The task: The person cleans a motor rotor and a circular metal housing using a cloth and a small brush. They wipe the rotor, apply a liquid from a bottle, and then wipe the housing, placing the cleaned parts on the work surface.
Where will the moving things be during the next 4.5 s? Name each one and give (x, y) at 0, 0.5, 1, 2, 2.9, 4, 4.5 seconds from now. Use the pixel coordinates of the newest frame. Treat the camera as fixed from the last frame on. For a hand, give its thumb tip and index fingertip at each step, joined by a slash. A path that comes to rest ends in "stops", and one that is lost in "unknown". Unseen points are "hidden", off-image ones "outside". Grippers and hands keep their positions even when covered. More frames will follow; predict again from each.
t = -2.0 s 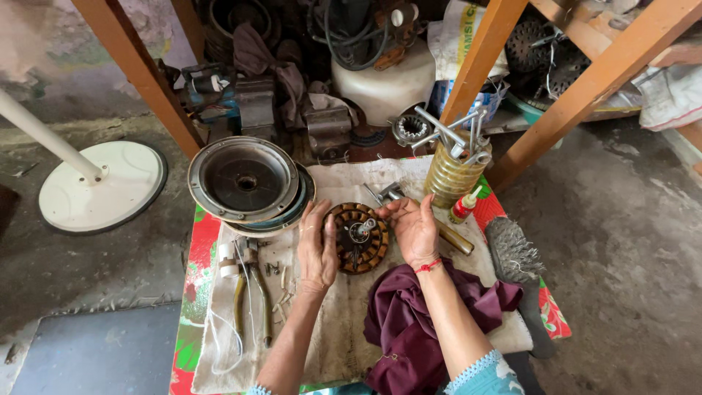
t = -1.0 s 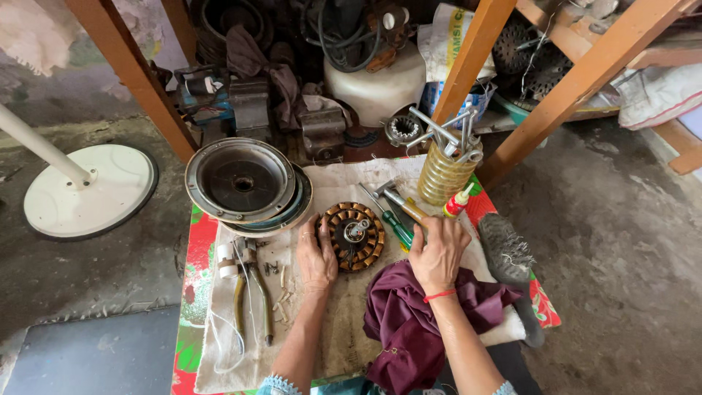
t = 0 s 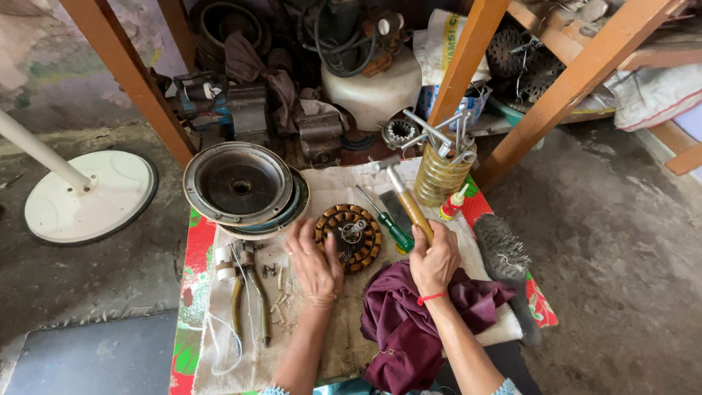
wooden-handled hammer: (410, 205) (402, 212) (408, 218) (414, 219) stops
olive-handled pliers: (248, 285) (248, 285) (249, 272) (320, 285) (336, 290) hidden hidden
green-handled screwdriver: (386, 219) (386, 219) (386, 219) (408, 218) (414, 220) hidden hidden
left hand: (329, 234)/(311, 218) (302, 282)/(277, 265) (288, 288)/(245, 271) (310, 293)/(295, 257) (328, 264)/(326, 276) (288, 310)/(285, 318) (290, 311)/(274, 313)
right hand: (416, 228)/(425, 224) (411, 232)/(423, 227) (393, 246)/(406, 234) (402, 231)/(411, 231) (413, 243)/(416, 237) (418, 239)/(406, 239) (414, 235)/(408, 234)

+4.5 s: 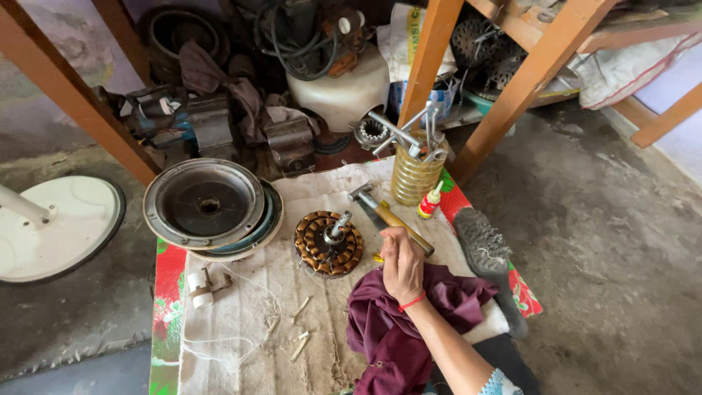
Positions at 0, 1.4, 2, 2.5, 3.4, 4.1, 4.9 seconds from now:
maroon cloth: (399, 326) (399, 326) (399, 326) (399, 326) (399, 317) (397, 307) (390, 301)
left hand: (268, 329)/(252, 331) (352, 272)/(288, 213) (311, 239)/(274, 210) (304, 233)/(291, 222) stops
right hand: (390, 236)/(384, 235) (335, 223)/(337, 210) (331, 232)/(335, 223) (392, 225)/(391, 215) (414, 249)/(423, 248) (410, 243)/(407, 240) (412, 244)/(394, 237)

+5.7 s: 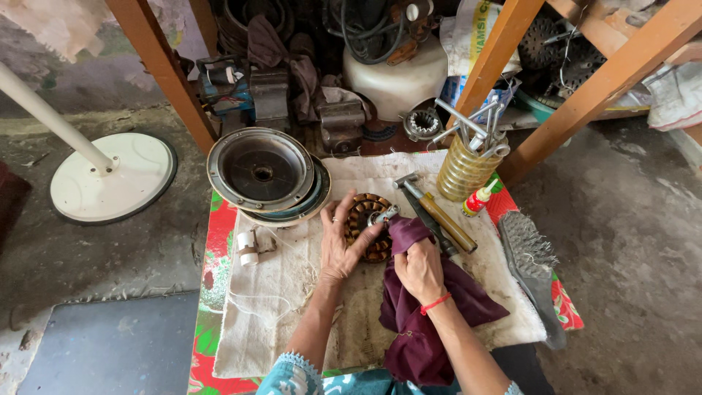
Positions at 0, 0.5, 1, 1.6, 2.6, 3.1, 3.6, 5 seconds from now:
maroon cloth: (426, 302) (424, 305) (428, 301) (434, 297) (441, 301) (440, 298) (421, 312) (419, 299)
left hand: (381, 229)/(352, 190) (382, 240)/(371, 209) (376, 240)/(371, 211) (376, 239)/(369, 210) (377, 240)/(368, 210) (375, 239)/(369, 209) (379, 239)/(368, 210) (342, 209)/(336, 201)
right hand: (399, 242)/(393, 228) (398, 245)/(390, 229) (382, 246)/(380, 236) (377, 248)/(376, 235) (386, 247)/(385, 236) (377, 248)/(378, 237) (401, 232)/(399, 227) (386, 214)/(381, 204)

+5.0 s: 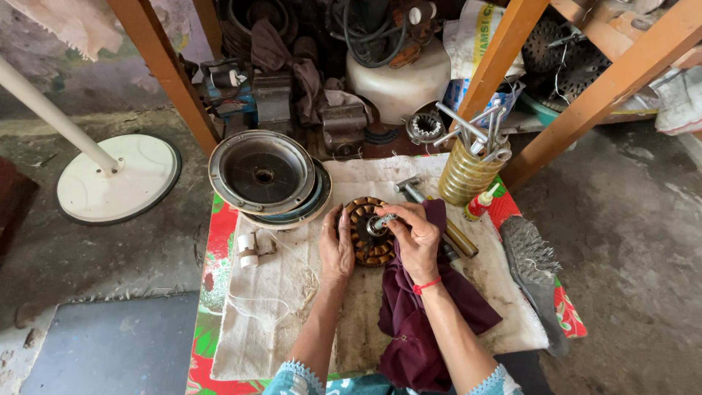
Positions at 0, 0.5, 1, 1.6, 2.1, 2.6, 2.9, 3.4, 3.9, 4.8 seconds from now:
small red and yellow oil bottle: (479, 204) (479, 204) (479, 204) (479, 204) (479, 204) (479, 204) (479, 204) (479, 204) (481, 205) (430, 225)
right hand: (387, 219)/(383, 209) (366, 220)/(366, 210) (373, 222)/(363, 211) (371, 227)/(365, 214) (358, 247)/(375, 216) (359, 254)/(379, 217) (365, 247)/(391, 227) (364, 247)/(390, 225) (476, 207)/(506, 198) (428, 228)/(430, 212)

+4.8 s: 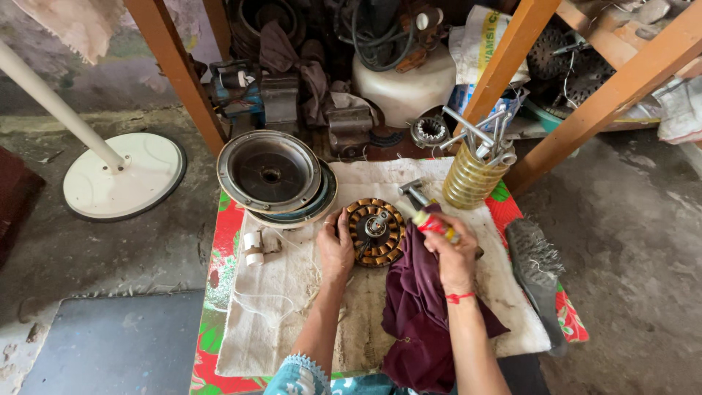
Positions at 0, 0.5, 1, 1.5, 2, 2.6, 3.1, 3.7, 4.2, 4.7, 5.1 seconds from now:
small red and yellow oil bottle: (434, 226) (432, 221) (418, 212) (416, 222) (415, 218) (407, 228) (407, 227) (413, 227) (404, 229) (412, 229) (396, 231)
right hand: (433, 230)/(435, 214) (429, 229)/(443, 205) (411, 220)/(425, 193) (410, 229)/(422, 205) (408, 222)/(421, 201) (400, 233)/(413, 211) (400, 233)/(413, 211) (406, 231)/(418, 211) (397, 235)/(411, 214) (404, 233)/(415, 213) (388, 236)/(401, 216)

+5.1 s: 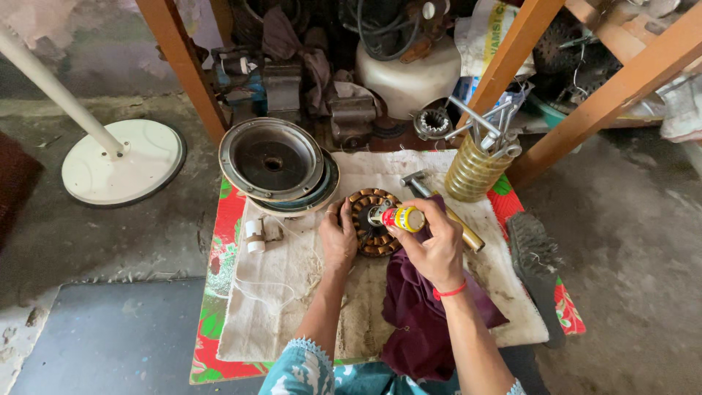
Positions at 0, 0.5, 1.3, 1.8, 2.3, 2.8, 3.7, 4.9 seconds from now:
small red and yellow oil bottle: (401, 218) (420, 215) (410, 181) (385, 181) (391, 177) (396, 177) (382, 185) (429, 200)
right hand: (393, 224)/(406, 205) (413, 222)/(426, 202) (404, 191)/(412, 169) (382, 192)/(384, 170) (385, 186)/(388, 166) (390, 185)/(394, 166) (377, 197)/(377, 175) (420, 208)/(432, 186)

